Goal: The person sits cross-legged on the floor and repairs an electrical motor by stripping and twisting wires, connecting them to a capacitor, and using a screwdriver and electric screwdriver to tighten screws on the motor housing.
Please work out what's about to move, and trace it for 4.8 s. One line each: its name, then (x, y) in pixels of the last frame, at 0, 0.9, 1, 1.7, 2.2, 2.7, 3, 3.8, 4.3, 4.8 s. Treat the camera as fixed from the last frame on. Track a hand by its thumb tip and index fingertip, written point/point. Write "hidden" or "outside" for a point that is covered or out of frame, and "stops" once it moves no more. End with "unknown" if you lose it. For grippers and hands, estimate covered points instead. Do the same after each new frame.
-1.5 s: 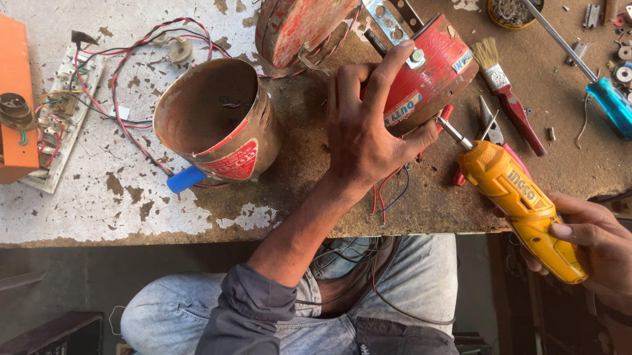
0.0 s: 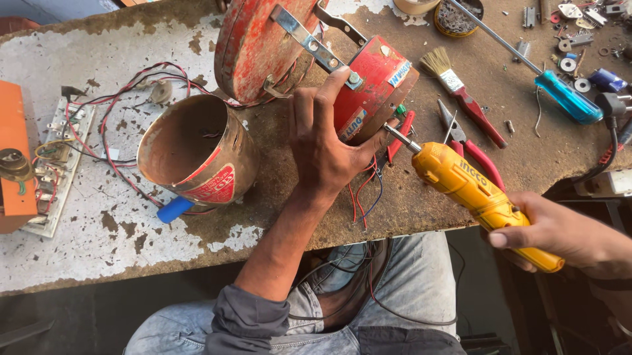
yellow electric screwdriver: (479, 197) (489, 205) (487, 205) (493, 216) (496, 213) (503, 197) (494, 205) (493, 203) (490, 149) (487, 151)
red motor with bracket and round plate: (370, 87) (370, 89) (369, 88) (363, 92) (369, 89) (376, 74) (374, 73) (386, 64) (370, 73) (353, 90)
left hand: (397, 122)/(344, 71) (397, 121)/(343, 69) (397, 122)/(344, 69) (392, 126)/(333, 75) (397, 127)/(330, 68) (387, 130)/(406, 103) (390, 124)/(407, 102) (395, 116)/(407, 100) (397, 109)/(394, 103) (354, 169)/(353, 161)
right hand: (494, 242)/(490, 226) (515, 223)/(478, 233) (517, 222)/(477, 232) (521, 224)/(473, 232) (524, 224)/(476, 229) (533, 213)/(478, 211) (518, 228)/(472, 219) (510, 228)/(470, 210) (494, 174)/(463, 153) (497, 182)/(465, 172)

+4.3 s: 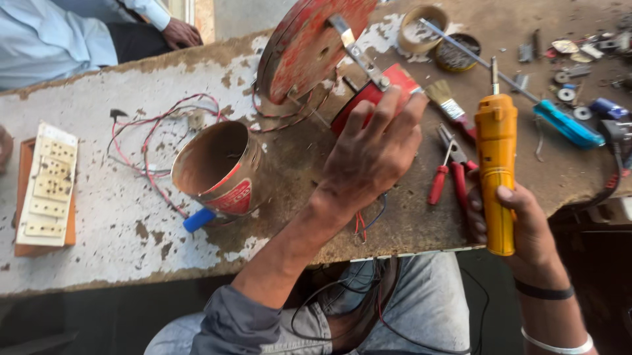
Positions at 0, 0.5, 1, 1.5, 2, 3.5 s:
yellow electric screwdriver: (498, 168) (496, 172) (504, 182) (498, 163) (503, 164) (411, 262)
red motor with bracket and round plate: (380, 101) (366, 115) (366, 115) (366, 115) (373, 108) (332, 141)
left hand: (406, 131)/(403, 125) (367, 183)/(365, 175) (311, 229)/(308, 222) (349, 170)/(330, 138) (439, 107)/(407, 52) (358, 177)/(301, 130)
right hand: (502, 190)/(472, 172) (508, 200)/(477, 192) (517, 196)/(489, 190) (511, 192)/(477, 183) (513, 190)/(479, 181) (423, 295)/(407, 279)

